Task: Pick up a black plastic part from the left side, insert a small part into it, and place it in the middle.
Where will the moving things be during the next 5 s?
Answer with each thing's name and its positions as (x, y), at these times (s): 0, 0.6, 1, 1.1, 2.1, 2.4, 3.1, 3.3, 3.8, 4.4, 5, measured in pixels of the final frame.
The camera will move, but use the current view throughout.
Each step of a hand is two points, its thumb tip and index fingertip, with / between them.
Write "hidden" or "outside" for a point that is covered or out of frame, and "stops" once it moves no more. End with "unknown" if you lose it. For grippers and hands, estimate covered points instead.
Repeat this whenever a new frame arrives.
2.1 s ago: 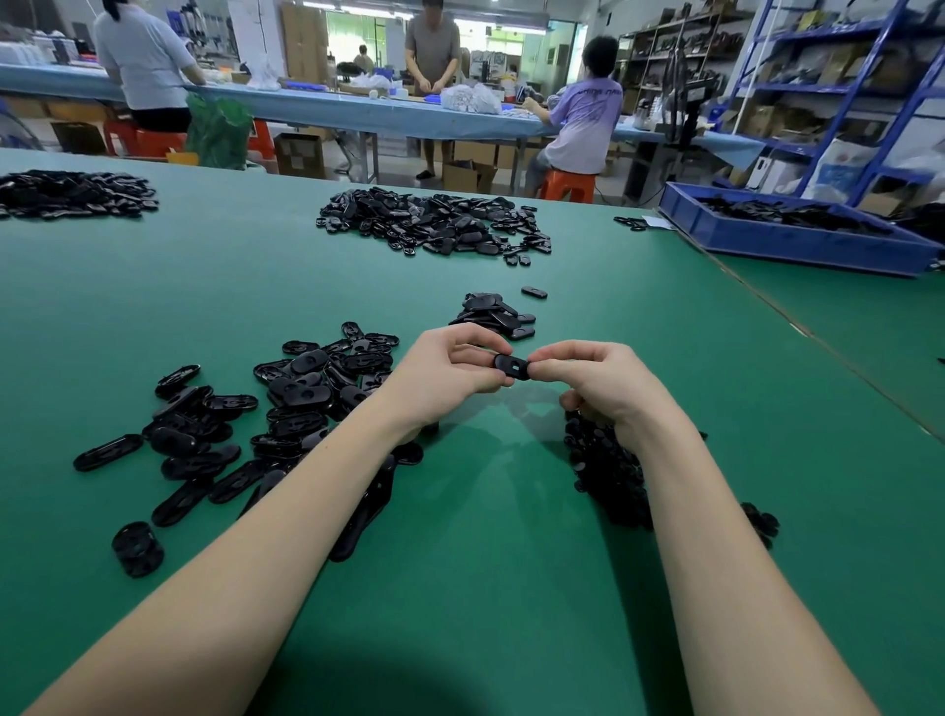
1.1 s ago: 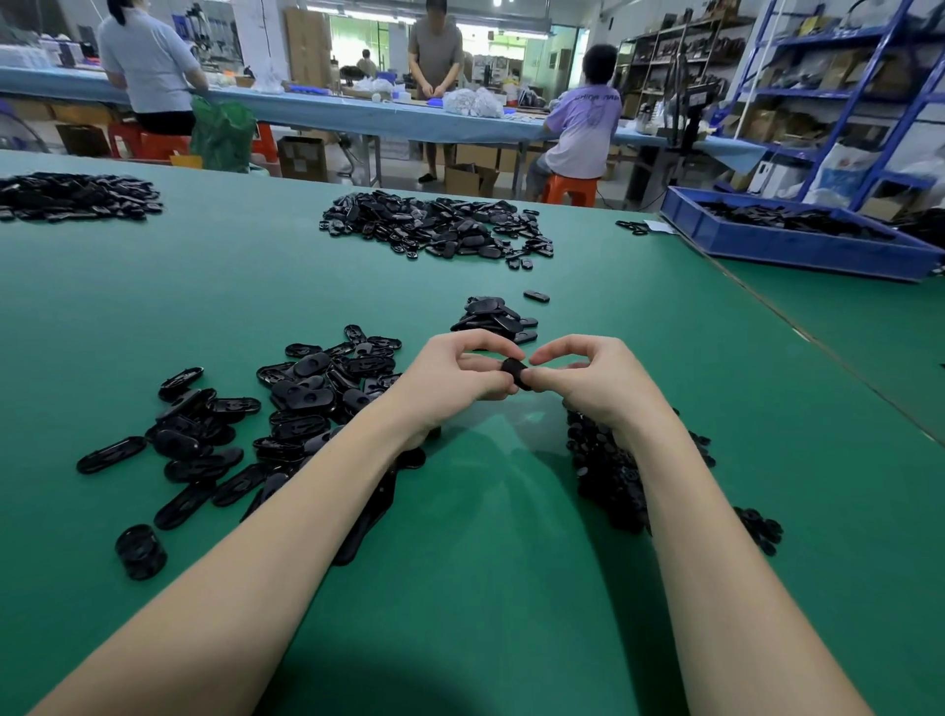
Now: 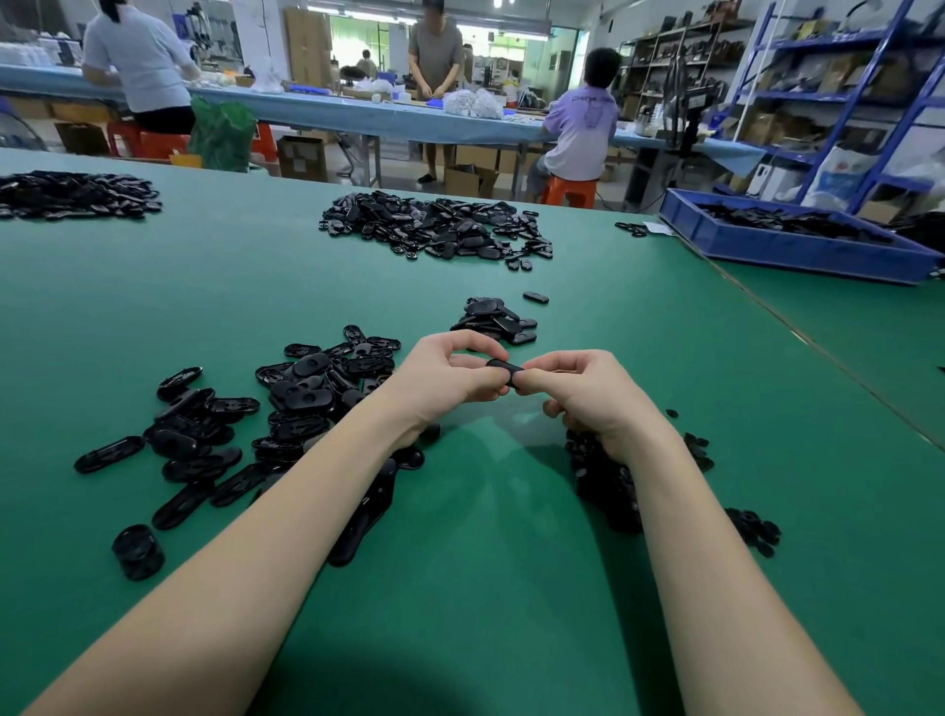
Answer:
black oval plastic part: (428, 434) (428, 434) (428, 434) (428, 434) (428, 434) (428, 434) (419, 420) (451, 413) (508, 385) (500, 377) (503, 379)
left hand: (503, 377)/(503, 363) (497, 382)/(501, 371) (498, 376)/(503, 360) (494, 376)/(502, 354) (483, 294)/(486, 293) (477, 303)/(475, 295) (451, 318)/(464, 359) (466, 331)/(469, 367) (492, 379)/(509, 374) (476, 377)/(500, 361) (481, 379)/(502, 365)
right hand: (512, 378)/(517, 378) (507, 378)/(517, 382) (510, 367)/(520, 371) (518, 361)/(524, 361) (515, 354)/(498, 377) (512, 354)/(497, 377) (419, 421)/(435, 413) (463, 416)/(461, 408) (535, 371)/(537, 373) (572, 400)/(568, 397) (585, 391)/(575, 387)

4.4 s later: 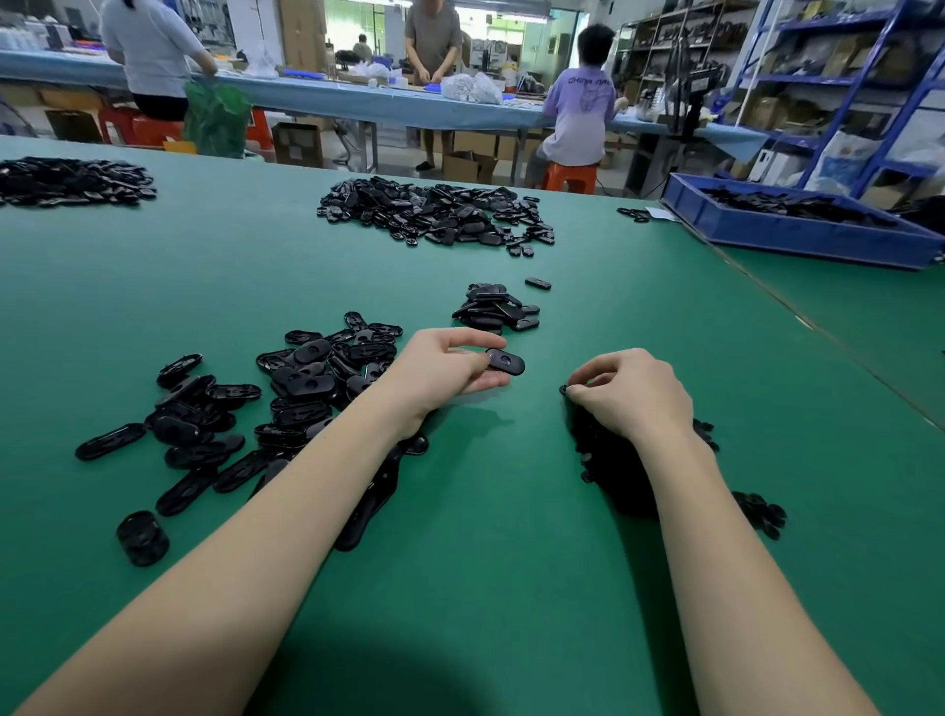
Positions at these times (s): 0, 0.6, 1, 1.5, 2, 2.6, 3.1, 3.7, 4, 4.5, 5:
black oval plastic part: (505, 362) (508, 363) (510, 363) (517, 359) (517, 359) (520, 365) (514, 363) (504, 366) (499, 362) (473, 350) (471, 304)
small black round insert: (564, 390) (577, 380) (551, 354) (537, 352) (529, 361) (524, 365) hidden hidden hidden hidden hidden
left hand: (480, 362)/(504, 347) (484, 364)/(506, 350) (489, 363)/(506, 350) (499, 362)/(516, 347) (501, 360)/(515, 345) (508, 368)/(522, 356) (508, 364)/(516, 356) (506, 382)/(508, 368) (501, 379)/(501, 364) (469, 365)/(480, 347) (478, 309)/(478, 298)
right hand: (576, 385)/(573, 383) (590, 376)/(580, 373) (550, 360)/(553, 356) (537, 358)/(536, 346) (527, 361)/(531, 358) (522, 360)/(532, 358) (514, 355)/(522, 366) (515, 373)/(523, 376) (501, 371)/(520, 371) (491, 348)/(495, 345) (514, 349)/(513, 351)

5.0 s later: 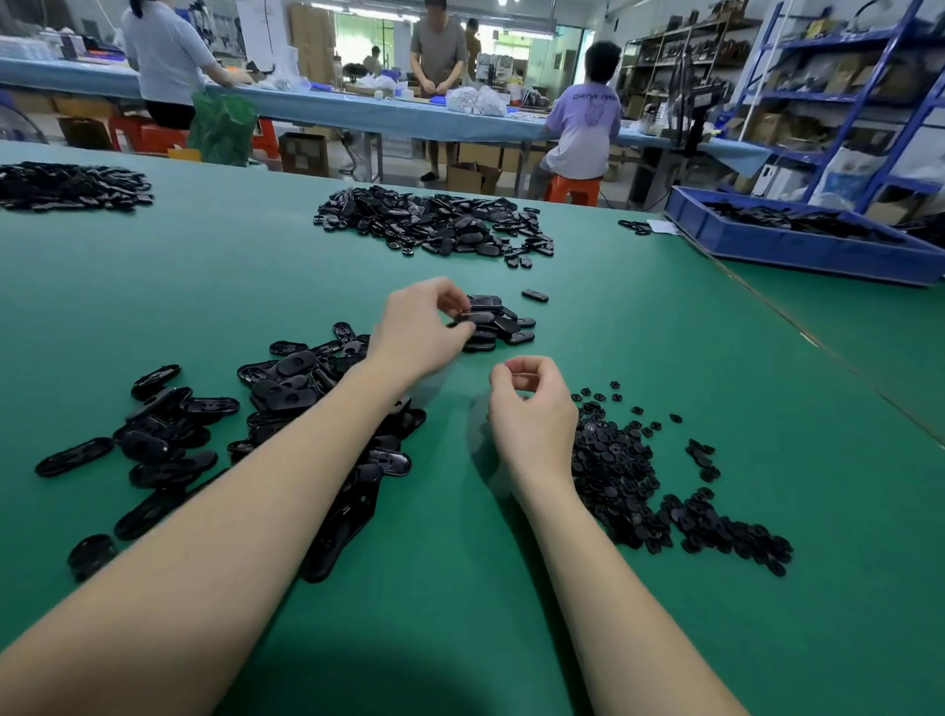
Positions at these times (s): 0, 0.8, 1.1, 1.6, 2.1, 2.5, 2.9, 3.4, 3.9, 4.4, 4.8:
black oval plastic part: (409, 421) (409, 421) (409, 421) (406, 422) (477, 389) (501, 373) (503, 364) (510, 369) (504, 342) (514, 348) (516, 351)
small black round insert: hidden hidden hidden hidden hidden (554, 407) (541, 394) (522, 362) (532, 348) (529, 352) (524, 353)
left hand: (469, 321)/(469, 310) (482, 294)/(488, 291) (482, 337)/(483, 344) (408, 411)/(418, 393) (478, 373)/(486, 368) (492, 377)/(505, 362) (493, 374)/(502, 356) (505, 376)/(505, 368) (504, 357)/(493, 346) (509, 364)/(508, 337) (515, 367)/(515, 338)
right hand: (505, 365)/(504, 366) (500, 372)/(495, 377) (497, 373)/(492, 378) (481, 382)/(474, 387) (506, 364)/(498, 373) (567, 403)/(557, 397) (547, 394)/(550, 396) (523, 361)/(524, 361) (527, 357)/(534, 345) (527, 352)/(548, 346) (525, 349)/(548, 345)

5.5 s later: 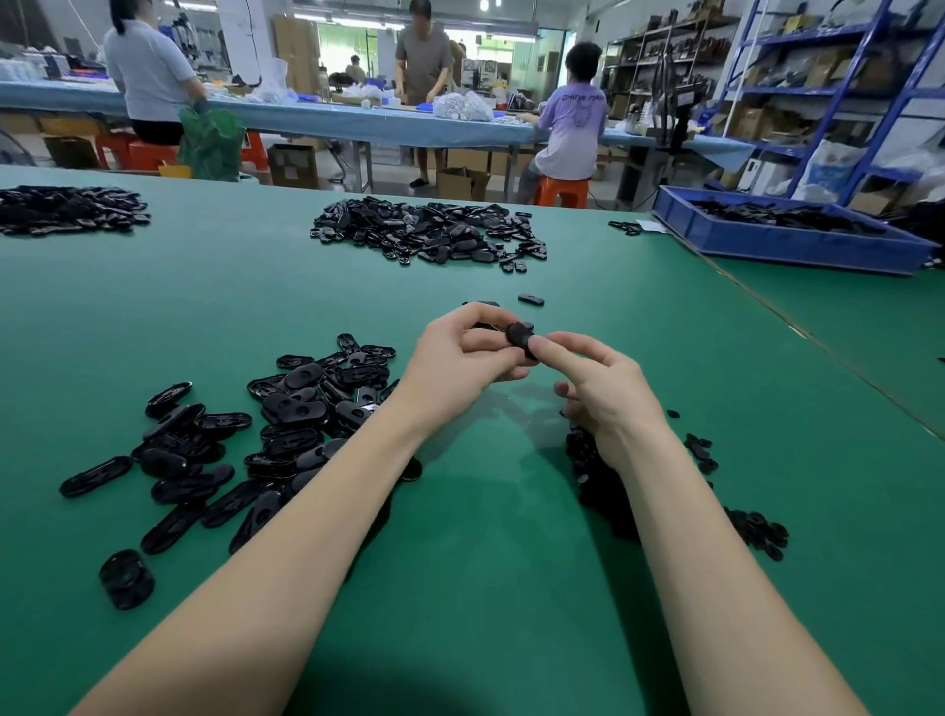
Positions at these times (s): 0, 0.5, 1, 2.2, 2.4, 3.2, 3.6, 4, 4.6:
black oval plastic part: (521, 338) (515, 361) (511, 370) (472, 302) hidden hidden hidden hidden hidden
black oval plastic part: hidden hidden hidden (415, 428) (415, 428) (415, 428) (414, 425) (451, 380) (494, 378)
left hand: (520, 356)/(518, 334) (506, 364)/(510, 348) (512, 382)/(514, 371) (500, 294)/(488, 298) (488, 295)/(484, 290) (445, 347)/(456, 372) (445, 356)/(450, 375) (454, 340)/(465, 375) (477, 364)/(493, 374)
right hand: (530, 338)/(542, 341) (517, 363)/(527, 368) (515, 375)/(530, 380) (505, 369)/(487, 370) (497, 370)/(483, 375) (469, 389)/(455, 383) (391, 422)/(401, 411) (458, 384)/(462, 378) (539, 416)/(539, 413)

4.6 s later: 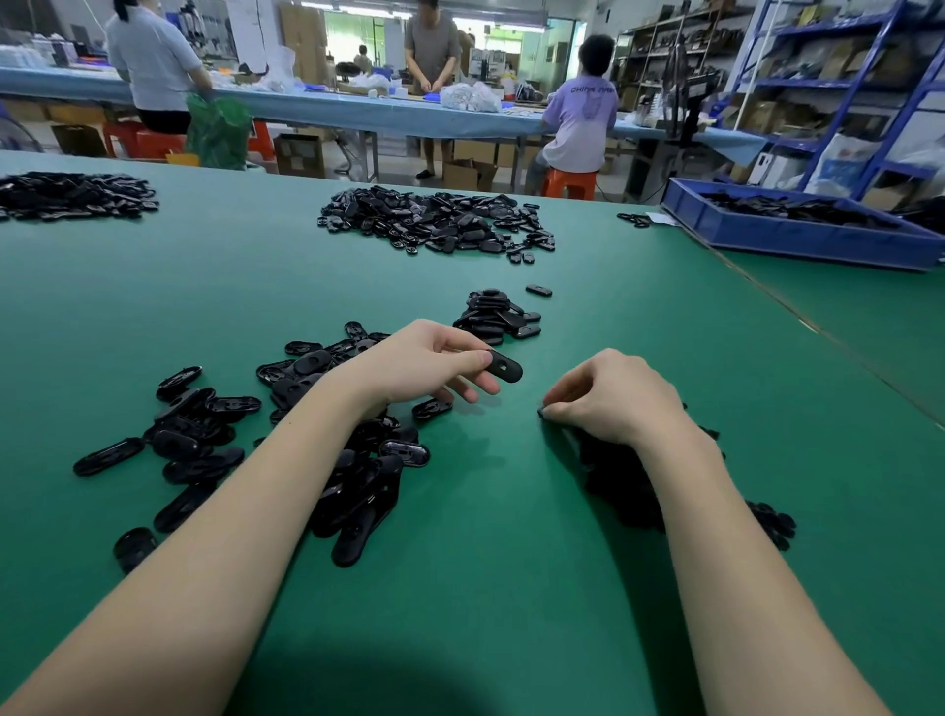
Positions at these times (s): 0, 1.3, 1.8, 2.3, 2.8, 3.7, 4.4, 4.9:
black oval plastic part: (502, 366) (507, 365) (508, 368) (511, 371) (512, 367) (513, 363) (519, 350) (492, 300)
small black round insert: (542, 412) (523, 365) (518, 368) (518, 371) hidden hidden hidden hidden
left hand: (486, 351)/(501, 362) (494, 361)/(498, 359) (498, 363)/(502, 363) (504, 365)/(509, 368) (504, 363)/(510, 367) (513, 372)/(520, 373) (516, 359)/(520, 338) (500, 307)/(500, 293)
right hand: (547, 405)/(546, 402) (530, 370)/(520, 364) (515, 366)/(522, 364) (515, 363)/(521, 361) (511, 355)/(525, 352) (520, 370)/(535, 374) (530, 352)/(538, 354) (488, 393)/(487, 396)

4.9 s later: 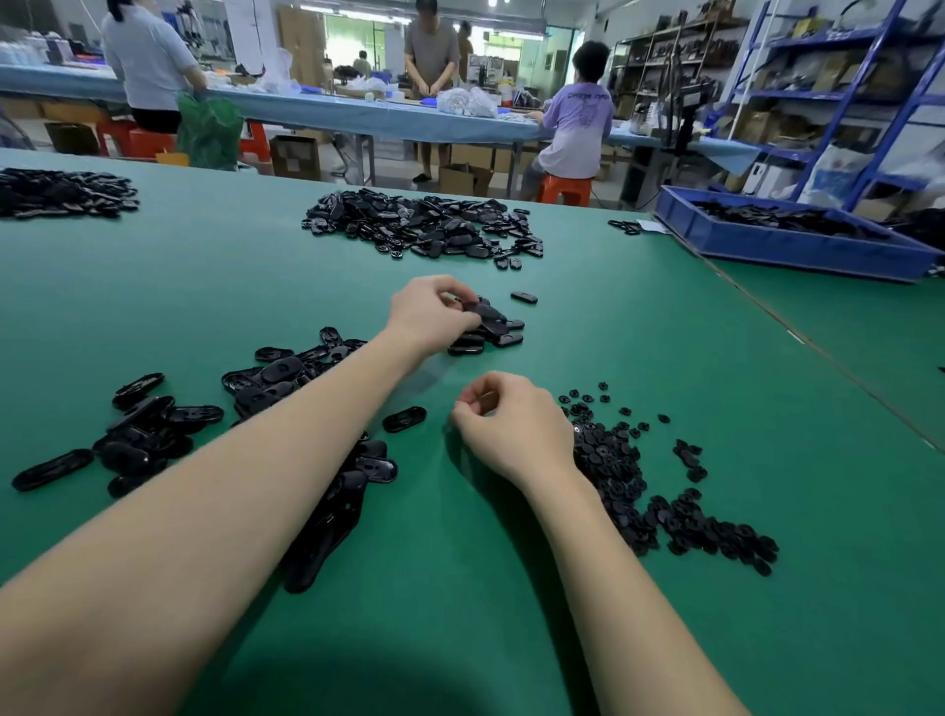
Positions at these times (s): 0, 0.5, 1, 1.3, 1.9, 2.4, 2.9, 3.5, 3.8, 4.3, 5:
black oval plastic part: (405, 419) (405, 419) (407, 414) (450, 390) (497, 387) (493, 369) (487, 375) (488, 374) (490, 376) (487, 375) (495, 375)
small black round insert: hidden hidden hidden hidden hidden hidden (553, 443) (505, 386) (506, 386) (515, 383) (507, 375)
left hand: (479, 315)/(479, 300) (473, 291)/(466, 283) (429, 338)/(429, 351) (434, 339)/(438, 346) (484, 389)/(488, 375) (486, 382)/(486, 368) (481, 384)/(485, 359) (487, 393)/(477, 367) (488, 392)/(476, 368) (485, 392)/(472, 370) (497, 393)/(486, 372)
right hand: (463, 404)/(463, 407) (468, 398)/(469, 408) (421, 410)/(419, 401) (470, 380)/(468, 398) (509, 355)/(501, 374) (504, 369)/(499, 371) (554, 436)/(556, 432) (506, 391)/(514, 387) (508, 391)/(509, 381) (512, 383)/(516, 383) (508, 374)/(510, 375)

